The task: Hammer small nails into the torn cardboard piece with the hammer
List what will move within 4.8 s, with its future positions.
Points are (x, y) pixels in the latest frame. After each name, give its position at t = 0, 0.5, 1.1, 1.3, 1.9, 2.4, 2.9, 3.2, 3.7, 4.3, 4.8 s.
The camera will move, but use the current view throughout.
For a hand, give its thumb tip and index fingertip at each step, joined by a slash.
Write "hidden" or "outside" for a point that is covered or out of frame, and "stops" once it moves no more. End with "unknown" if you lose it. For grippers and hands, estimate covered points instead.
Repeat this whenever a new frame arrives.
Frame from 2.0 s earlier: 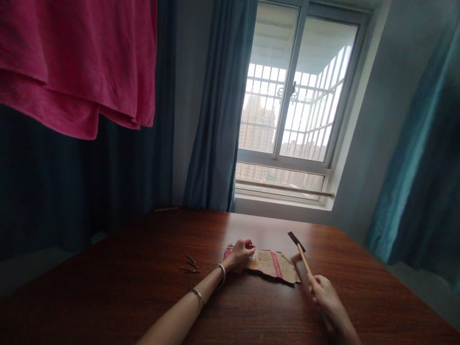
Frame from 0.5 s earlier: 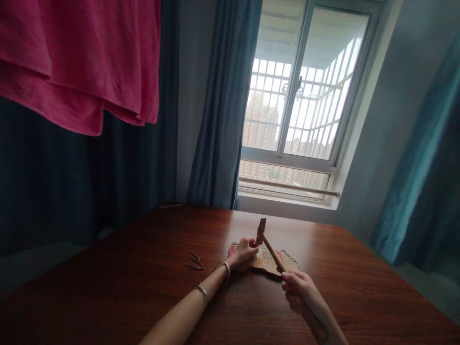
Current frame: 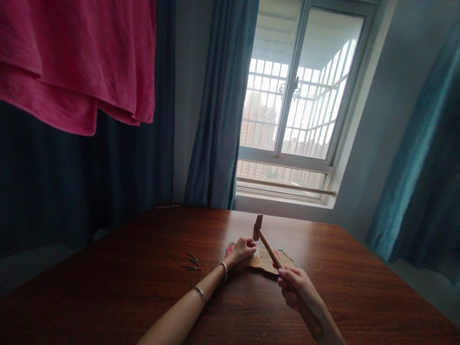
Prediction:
wooden-handled hammer: (277, 264) (278, 265) (280, 265) (279, 266) (279, 262) (276, 266) (277, 265) (285, 263) (302, 266) (304, 267) (304, 269)
left hand: (256, 248)/(257, 247) (256, 248)/(256, 248) (256, 248)/(256, 248) (256, 248)/(255, 248) (255, 248)/(255, 248) (255, 248)/(256, 248) (255, 248)/(255, 248) (257, 248)/(257, 248) (247, 232)/(253, 241) stops
right hand: (278, 268)/(278, 273) (278, 269)/(280, 273) (281, 269)/(282, 274) (280, 269)/(281, 273) (280, 268)/(277, 269) (277, 269)/(278, 275) (277, 269)/(280, 278) (282, 268)/(279, 269) (301, 271)/(299, 273) (304, 273)/(302, 272) (306, 275)/(307, 278)

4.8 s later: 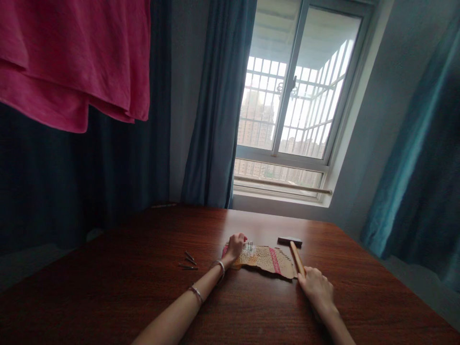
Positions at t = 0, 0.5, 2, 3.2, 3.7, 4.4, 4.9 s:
small metal nail: hidden hidden (182, 305) (253, 253) (259, 243) (254, 246) (255, 247)
left hand: (243, 234)/(248, 241) (243, 234)/(248, 241) (177, 295)/(181, 302) (255, 256)/(254, 259) (249, 242)/(251, 229) (253, 243)/(256, 230) (255, 246)/(256, 241)
right hand: (302, 273)/(303, 275) (289, 256)/(291, 252) (264, 258)/(262, 255) (256, 253)/(252, 254) (260, 240)/(257, 239) (256, 244)/(252, 243) (256, 247)/(253, 247)

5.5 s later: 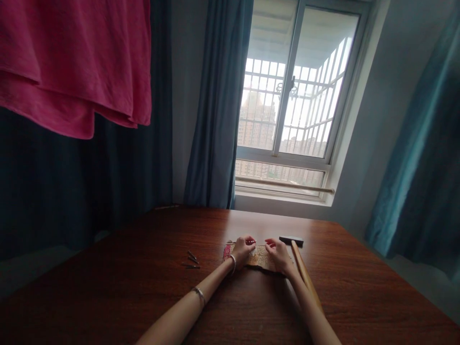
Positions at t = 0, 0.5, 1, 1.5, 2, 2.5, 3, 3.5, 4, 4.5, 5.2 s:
wooden-handled hammer: (302, 268) (302, 267) (299, 257) (284, 263) (281, 264) (279, 265) (279, 264) (279, 264) (278, 265) (279, 264) (286, 264)
right hand: (268, 246)/(266, 243) (300, 269)/(303, 272) (296, 256)/(297, 265) (285, 263)/(278, 270) unknown

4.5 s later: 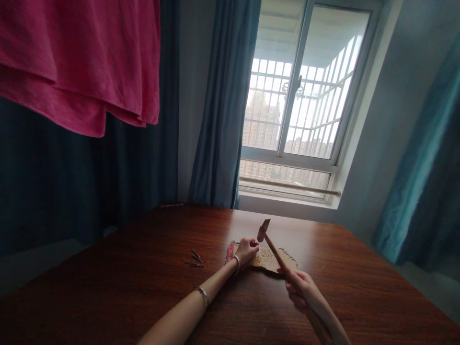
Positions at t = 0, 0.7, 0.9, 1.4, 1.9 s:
wooden-handled hammer: (284, 266) (291, 266) (304, 269) (313, 272) (310, 274)
right hand: (287, 267)/(278, 271) (288, 267)/(285, 273) (299, 271)/(298, 275) (309, 275)/(308, 279) (307, 277)/(308, 284)

